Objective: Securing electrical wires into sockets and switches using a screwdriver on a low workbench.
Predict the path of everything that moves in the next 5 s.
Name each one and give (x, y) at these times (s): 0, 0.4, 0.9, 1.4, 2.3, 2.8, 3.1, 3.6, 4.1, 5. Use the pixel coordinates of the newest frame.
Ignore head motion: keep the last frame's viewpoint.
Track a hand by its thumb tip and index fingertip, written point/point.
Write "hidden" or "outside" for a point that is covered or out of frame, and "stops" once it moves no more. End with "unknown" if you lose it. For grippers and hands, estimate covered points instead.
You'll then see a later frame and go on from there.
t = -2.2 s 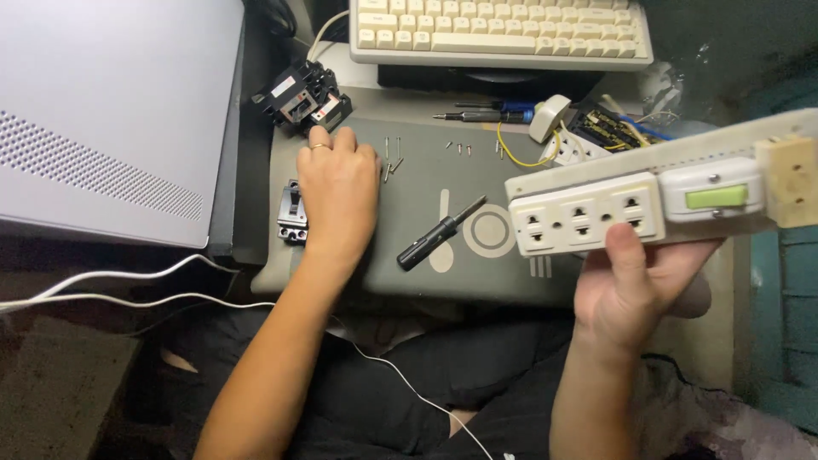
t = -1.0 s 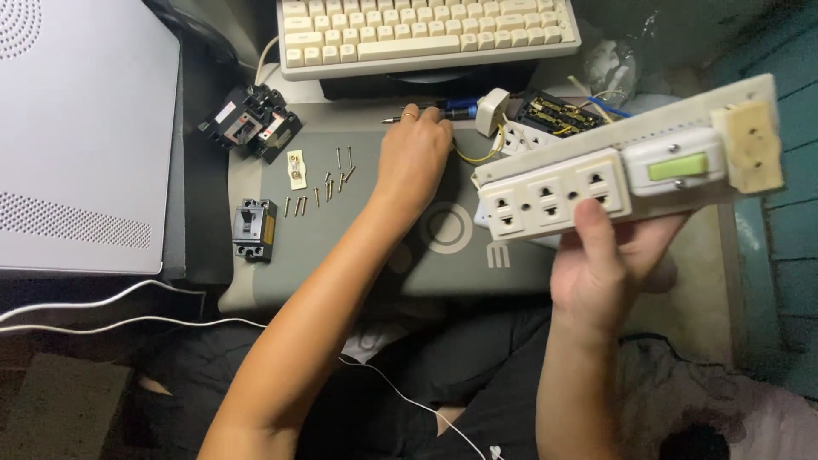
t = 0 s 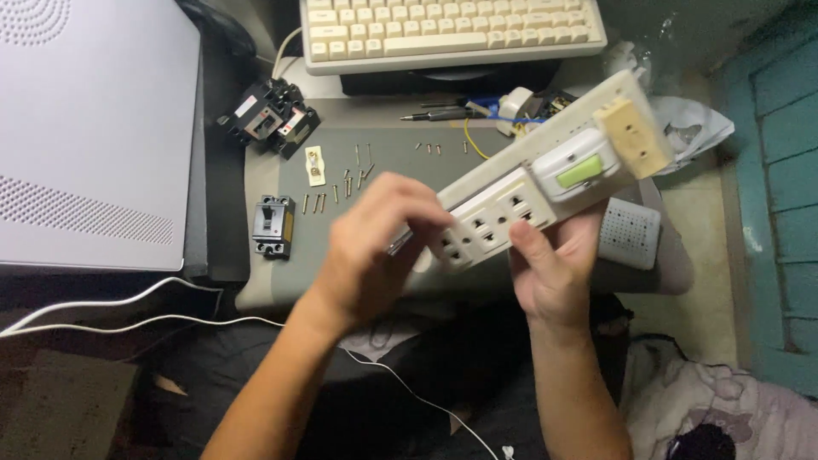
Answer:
white panel with triple socket and green switch: (543, 183) (510, 192) (509, 194) (508, 194) (599, 168) (577, 177) (568, 176) (568, 181) (564, 198) (585, 204)
black-handled screwdriver: (401, 239) hidden hidden hidden (420, 226) (434, 228) (433, 227) (423, 237) (423, 244) (435, 232)
short metal screw: hidden hidden hidden (458, 226) (540, 195) (514, 203) (506, 205) (498, 215) (491, 217) (506, 214)
left hand: (439, 211)/(456, 219) (453, 225)/(459, 230) (455, 221)/(461, 227) (442, 238)/(452, 219) (413, 238)/(398, 224) (421, 241)/(430, 208) (415, 239)/(429, 206) (409, 256)/(410, 233) (415, 269)/(427, 236) (432, 266)/(427, 215)
right hand: (513, 233)/(573, 168) (480, 239)/(557, 178) (464, 240)/(560, 182) (475, 240)/(546, 173) (552, 209)/(652, 158) (525, 218)/(628, 165) (519, 221)/(616, 167) (513, 227)/(624, 180) (501, 238)/(592, 204) (513, 235)/(618, 211)

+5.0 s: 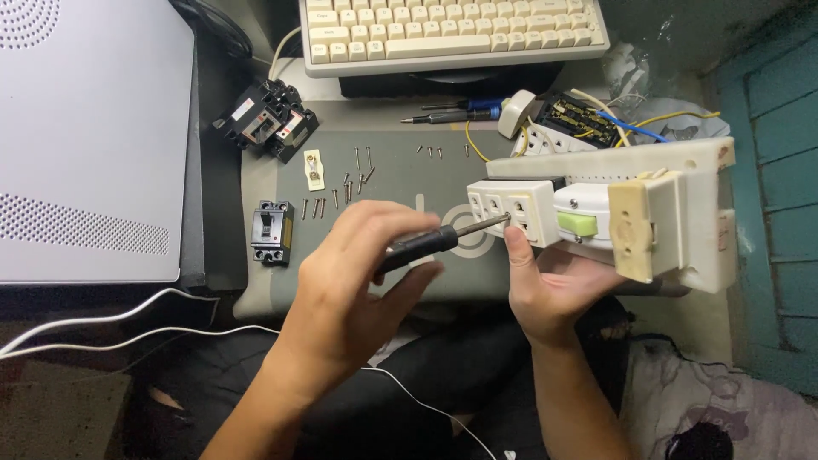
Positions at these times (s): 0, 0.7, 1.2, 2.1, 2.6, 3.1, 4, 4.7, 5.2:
white panel with triple socket and green switch: (588, 207) (592, 208) (586, 205) (587, 198) (590, 196) (583, 192) (659, 164) (646, 164) (610, 170)
short metal screw: (507, 217) (510, 217) (508, 215) (508, 211) (512, 211) (508, 211) (610, 181) (591, 190) (558, 201)
short metal screw: (467, 151) (467, 151) (467, 151) (467, 151) (467, 151) (467, 151) (467, 151) (453, 177) (443, 199)
left hand: (435, 275)/(432, 224) (435, 270)/(443, 237) (435, 265)/(422, 208) (437, 263)/(449, 231) (446, 260)/(440, 208) (436, 255)/(448, 221) (447, 173)/(441, 160) (461, 157)/(460, 158) (450, 208)/(461, 206)
right hand: (514, 239)/(623, 215) (518, 238)/(626, 216) (514, 237)/(620, 216) (519, 232)/(625, 203) (522, 230)/(634, 205) (520, 233)/(630, 201) (622, 202)/(726, 155) (606, 198)/(700, 153) (567, 212)/(656, 152)

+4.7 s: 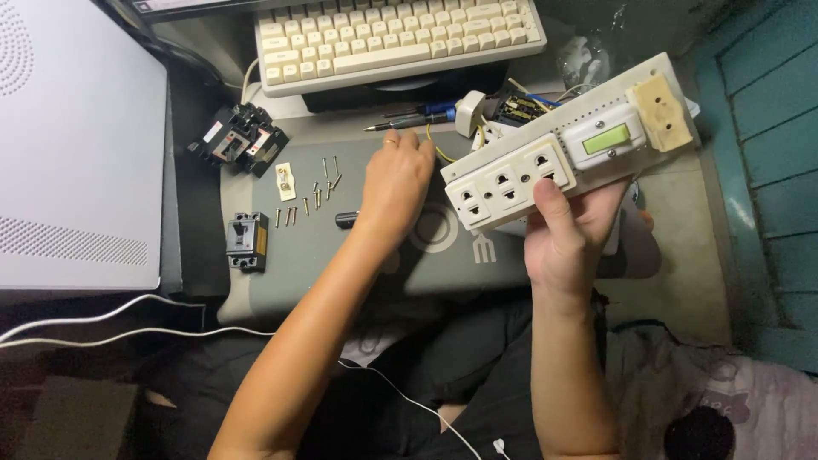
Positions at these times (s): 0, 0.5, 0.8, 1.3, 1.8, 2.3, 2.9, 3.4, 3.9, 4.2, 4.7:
white panel with triple socket and green switch: (571, 148) (540, 157) (506, 169) (461, 172) (464, 172) (542, 156) (567, 149) (533, 155) (527, 157) stops
black-handled screwdriver: (378, 226) (378, 226) (378, 226) (378, 226) (378, 226) (378, 226) (341, 144) (352, 211) (362, 214) stops
short metal screw: (525, 178) (497, 190) (460, 199) (418, 204) (423, 204) (501, 176) (516, 171) (486, 184) (476, 189) (473, 192) (471, 194)
short metal screw: (404, 177) (392, 197) (385, 210) (386, 215) (386, 221) (464, 190) (481, 187) (452, 198) (443, 203) stops
left hand: (422, 158)/(420, 159) (407, 206)/(417, 203) (388, 210)/(388, 202) (379, 215)/(383, 216) (386, 216)/(391, 220) (367, 161)/(389, 147) (345, 155)/(346, 138) (336, 217)/(319, 201) (350, 219)/(333, 206) (350, 220)/(333, 207) (344, 223)/(326, 212)
right hand: (539, 184)/(619, 134) (505, 200)/(580, 137) (463, 206)/(553, 153) (417, 210)/(494, 159) (422, 209)/(498, 161) (511, 177)/(588, 139) (529, 187)/(610, 135) (498, 198)/(581, 141) (491, 203)/(573, 148) (487, 206)/(572, 150) (487, 209)/(570, 154)

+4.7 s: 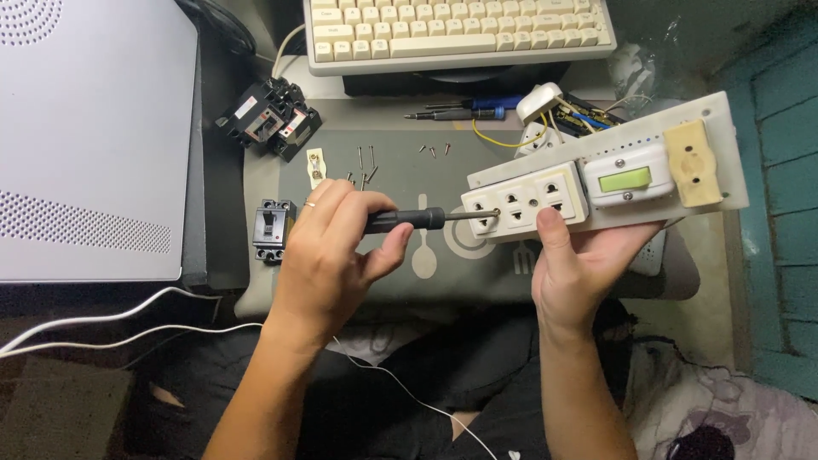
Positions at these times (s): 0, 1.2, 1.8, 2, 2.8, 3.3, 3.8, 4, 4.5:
white panel with triple socket and green switch: (601, 174) (597, 180) (589, 180) (588, 179) (589, 178) (589, 179) (584, 190) (592, 194) (596, 186)
black-handled screwdriver: (423, 218) (431, 232) (432, 234) (429, 235) (428, 236) (423, 236) (425, 243) (433, 238) (439, 242)
short metal screw: (533, 202) (525, 204) (517, 206) (516, 207) (514, 206) (516, 207) (506, 211) (513, 210) (515, 207)
left hand: (402, 223)/(387, 210) (432, 251)/(428, 212) (426, 256)/(442, 228) (420, 252)/(433, 220) (426, 260)/(441, 221) (412, 241)/(408, 214) (414, 252)/(427, 246) (431, 257)/(440, 225) (441, 262)/(460, 225)
right hand: (547, 219)/(657, 169) (538, 219)/(648, 187) (530, 223)/(644, 183) (530, 222)/(641, 184) (531, 223)/(641, 185) (529, 222)/(647, 186) (518, 232)/(623, 200) (525, 232)/(626, 205) (527, 232)/(624, 195)

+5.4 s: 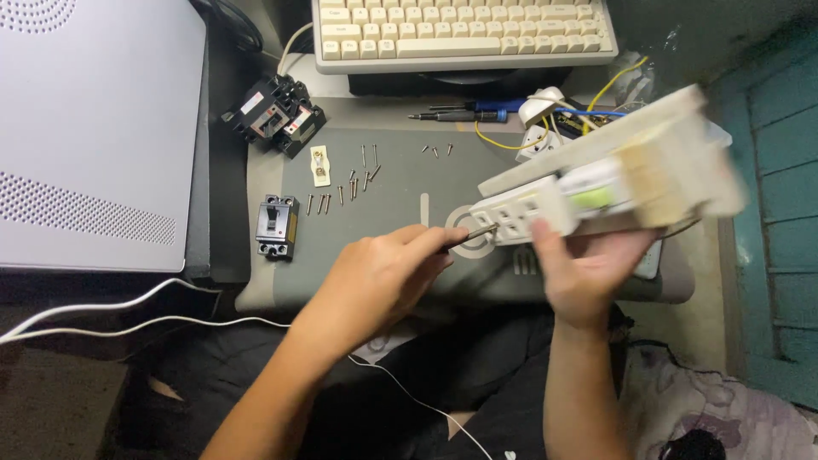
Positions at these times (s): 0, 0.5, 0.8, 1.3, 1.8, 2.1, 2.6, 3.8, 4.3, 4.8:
white panel with triple socket and green switch: (601, 181) (696, 212) (670, 206) (577, 208) (408, 358) (392, 332) (368, 329) hidden hidden hidden
black-handled screwdriver: (441, 247) (387, 213) (393, 212) (382, 206) (285, 185) (293, 197) (311, 198) (394, 232) (389, 220) (332, 201)
white perforated plastic board: (555, 228) (555, 228) (555, 228) (555, 228) (555, 228) (555, 228) (555, 228) (555, 228) (579, 216) (534, 252)
left hand: (441, 263)/(461, 234) (400, 219)/(408, 193) (403, 219)/(408, 192) (396, 211)/(408, 188) (302, 188)/(293, 149) (333, 198)/(321, 158) (351, 203)/(354, 166) (396, 242)/(395, 221) (399, 242)/(392, 205) (436, 237)/(459, 210)
right hand: (542, 228)/(638, 179) (786, 247)/(783, 177) (750, 241)/(760, 179) (649, 195)/(621, 175) (398, 394)/(386, 343) (364, 329)/(357, 317) (394, 322)/(382, 309) (470, 289)/(461, 251) (533, 248)/(566, 178) (497, 294)/(497, 219)

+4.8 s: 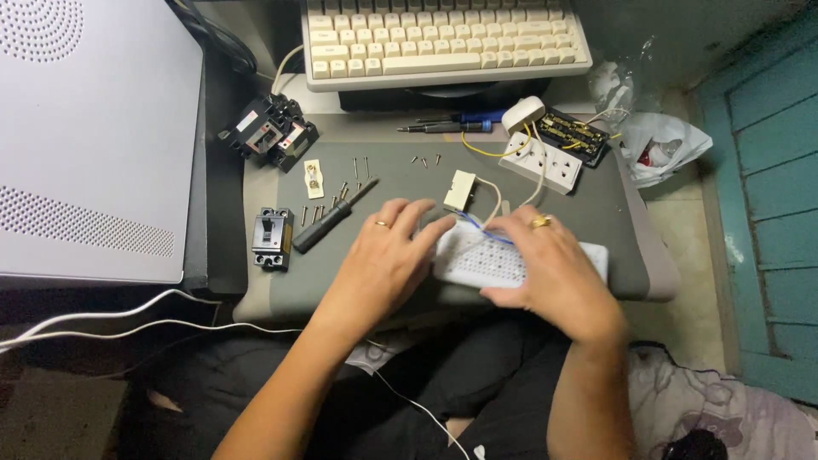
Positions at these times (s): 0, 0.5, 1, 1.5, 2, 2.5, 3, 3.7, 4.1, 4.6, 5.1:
white perforated plastic board: (519, 259) (508, 299) (571, 250) (445, 278) (449, 242) (435, 307) (432, 316) (437, 314) (432, 321) stops
cream fuse holder with white and blue wires: (460, 190) (462, 196) (405, 210) (346, 232) (330, 245) (306, 255) (301, 264) (359, 273) (389, 271) (376, 270) (382, 265)
left hand: (428, 248)/(448, 222) (477, 212)/(445, 193) (414, 222)/(404, 178) (386, 259)/(399, 210) (386, 250)/(383, 217) (375, 237)/(338, 239) (386, 243)/(348, 250) (405, 278)/(403, 262) (420, 287)/(422, 251) (413, 287)/(412, 259) (420, 280)/(416, 254)
right hand: (490, 302)/(487, 229) (523, 343)/(479, 255) (578, 245)/(573, 183) (441, 256)/(459, 182) (489, 222)/(544, 197) (430, 256)/(448, 218) (424, 266)/(436, 223) (430, 268)/(445, 222) (437, 273)/(438, 229) (423, 299)/(432, 249) (419, 294)/(445, 286)

